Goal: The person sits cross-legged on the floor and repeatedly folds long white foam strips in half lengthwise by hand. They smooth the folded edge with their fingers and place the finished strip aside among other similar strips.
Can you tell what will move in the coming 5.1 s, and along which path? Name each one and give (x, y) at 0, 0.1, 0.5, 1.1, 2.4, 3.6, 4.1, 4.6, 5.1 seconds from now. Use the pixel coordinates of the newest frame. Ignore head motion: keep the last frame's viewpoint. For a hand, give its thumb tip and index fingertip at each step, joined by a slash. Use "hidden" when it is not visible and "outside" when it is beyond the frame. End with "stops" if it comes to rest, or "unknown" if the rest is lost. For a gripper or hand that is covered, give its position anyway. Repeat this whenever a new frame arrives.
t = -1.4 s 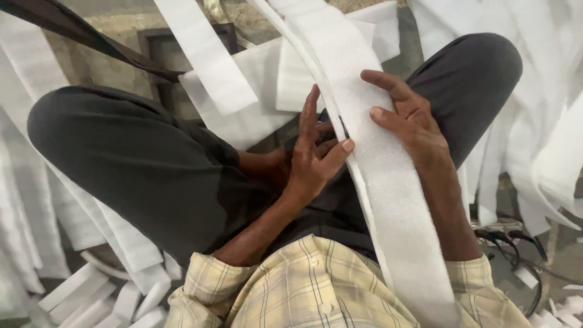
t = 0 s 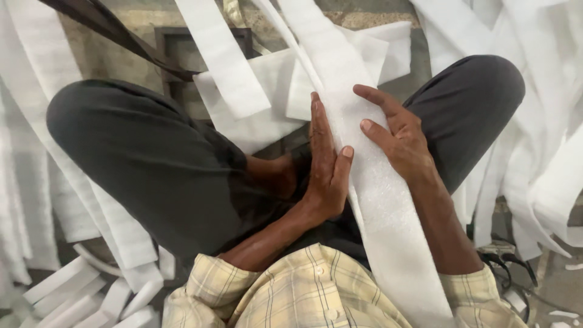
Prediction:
long white folded foam strip: (375, 178) (373, 175) (385, 153) (381, 158) (384, 172) (396, 186) (391, 185) (384, 181) (382, 164)
left hand: (346, 149)/(316, 101) (340, 143)/(314, 95) (282, 95)/(293, 17) (327, 92)/(313, 44) (345, 109)/(322, 68) (370, 142)/(342, 92) (364, 143)/(339, 92) (352, 139)/(327, 89) (300, 130)/(305, 52)
right hand: (362, 124)/(358, 90) (359, 120)/(354, 85) (355, 40)/outside (383, 40)/(362, 17) (396, 179)/(400, 128) (397, 126)/(402, 72) (390, 123)/(396, 70) (377, 119)/(377, 68) (363, 85)/(362, 26)

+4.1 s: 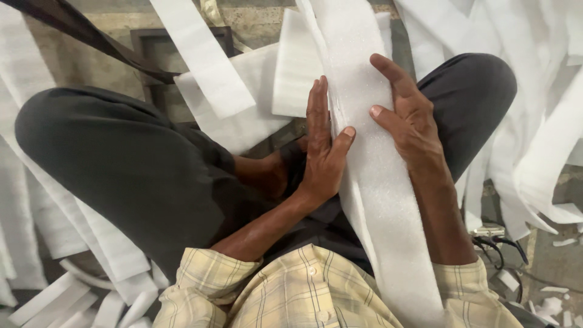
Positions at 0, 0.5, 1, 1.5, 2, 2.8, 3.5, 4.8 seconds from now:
long white folded foam strip: (378, 173) (370, 170) (367, 152) (356, 136) (394, 172) (373, 189) (364, 152) (368, 128)
left hand: (349, 133)/(322, 83) (336, 129)/(309, 80) (281, 118)/(284, 42) (280, 50)/outside (387, 79)/(353, 20) (330, 90)/(298, 50) (331, 114)/(293, 70) (295, 58)/(269, 14)
right hand: (373, 112)/(376, 58) (360, 108)/(358, 57) (344, 74)/(340, 15) (321, 18)/outside (393, 72)/(406, 2) (377, 170)/(377, 103) (347, 107)/(344, 27) (329, 16)/outside

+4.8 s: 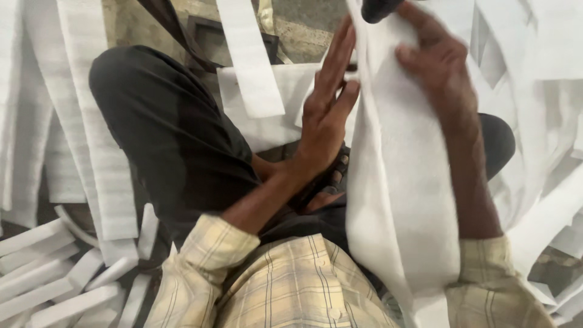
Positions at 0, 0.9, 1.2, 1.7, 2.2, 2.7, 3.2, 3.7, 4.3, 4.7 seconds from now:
long white folded foam strip: (405, 155) (414, 179) (385, 153) (439, 159) (578, 164) outside (416, 176) (402, 181) (411, 188) (398, 184)
left hand: (357, 80)/(349, 40) (398, 129)/(380, 87) (366, 113)/(336, 70) (430, 119)/(401, 60) outside/(544, 28) outside/(576, 70) (399, 205)/(376, 138) (393, 164)/(362, 110) (383, 155)/(365, 110) (369, 150)/(348, 109)
right hand: (397, 54)/(397, 7) (416, 100)/(434, 45) (503, 168)/(480, 165) outside/(440, 312) outside outside (514, 215)/(518, 188) (404, 129)/(440, 68) (417, 129)/(414, 102) (393, 120)/(393, 89)

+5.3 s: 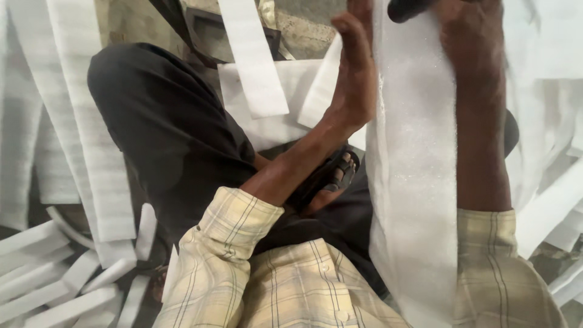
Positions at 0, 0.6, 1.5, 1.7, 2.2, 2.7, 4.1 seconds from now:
long white folded foam strip: (414, 159) (440, 199) (448, 192) (434, 205) (440, 217) (417, 215) (408, 183)
left hand: (344, 44)/outside (446, 151)/(419, 91) (430, 164)/(415, 109) (419, 150)/(396, 91) (423, 171)/(398, 112) (389, 119)/(373, 80) (361, 103)/(364, 51)
right hand: (428, 9)/outside (476, 108)/(466, 105) (447, 215)/(462, 189) (435, 228)/(443, 202) (452, 123)/(504, 60) (420, 112)/(453, 61) (406, 66)/(435, 24)

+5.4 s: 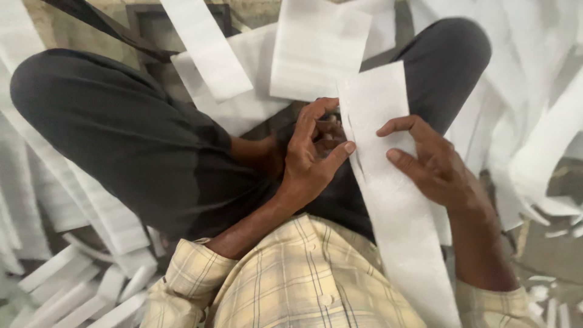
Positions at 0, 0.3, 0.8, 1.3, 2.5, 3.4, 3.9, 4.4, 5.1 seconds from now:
long white folded foam strip: (396, 200) (392, 193) (372, 164) (361, 124) (376, 170) (410, 165) (401, 171) (340, 126) (365, 112)
left hand: (352, 148)/(337, 103) (346, 159)/(337, 119) (322, 132)/(305, 87) outside (344, 120)/(333, 77) (376, 129)/(372, 75) (392, 99)/(364, 40) (250, 19)/outside (286, 17)/(329, 1)
right hand: (389, 150)/(384, 133) (390, 136)/(383, 121) (362, 89)/(353, 67) outside (367, 78)/(360, 58) (418, 122)/(457, 27) (368, 176)/(392, 112) (366, 150)/(368, 109) (365, 35)/outside

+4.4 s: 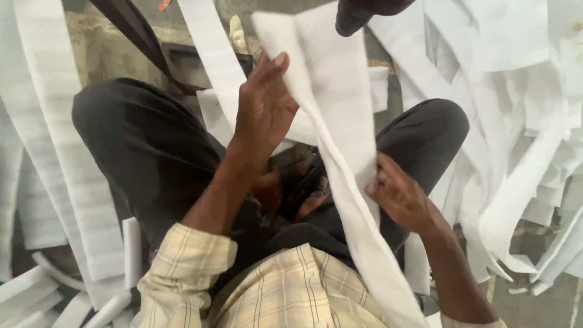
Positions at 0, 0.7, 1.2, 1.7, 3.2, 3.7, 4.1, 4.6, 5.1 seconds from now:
long white folded foam strip: (346, 159) (370, 149) (355, 138) (371, 140) (351, 131) (352, 131) (345, 129) (344, 110) (336, 94)
left hand: (285, 62)/(300, 45) (312, 65)/(344, 58) (291, 36)/(331, 37) (293, 28)/(328, 24) (282, 60)/(318, 62) (294, 83)/(330, 81) (297, 75)/(327, 80) (278, 44)/(317, 44) (292, 72)/(337, 79)
right hand: (366, 184)/(368, 148) (374, 87)/(400, 42) (381, 149)/(393, 132) (411, 199)/(417, 192) (403, 229)/(407, 213) (390, 174)/(391, 164) (375, 152)/(380, 137) (418, 240)/(422, 209) (382, 156)/(387, 124)

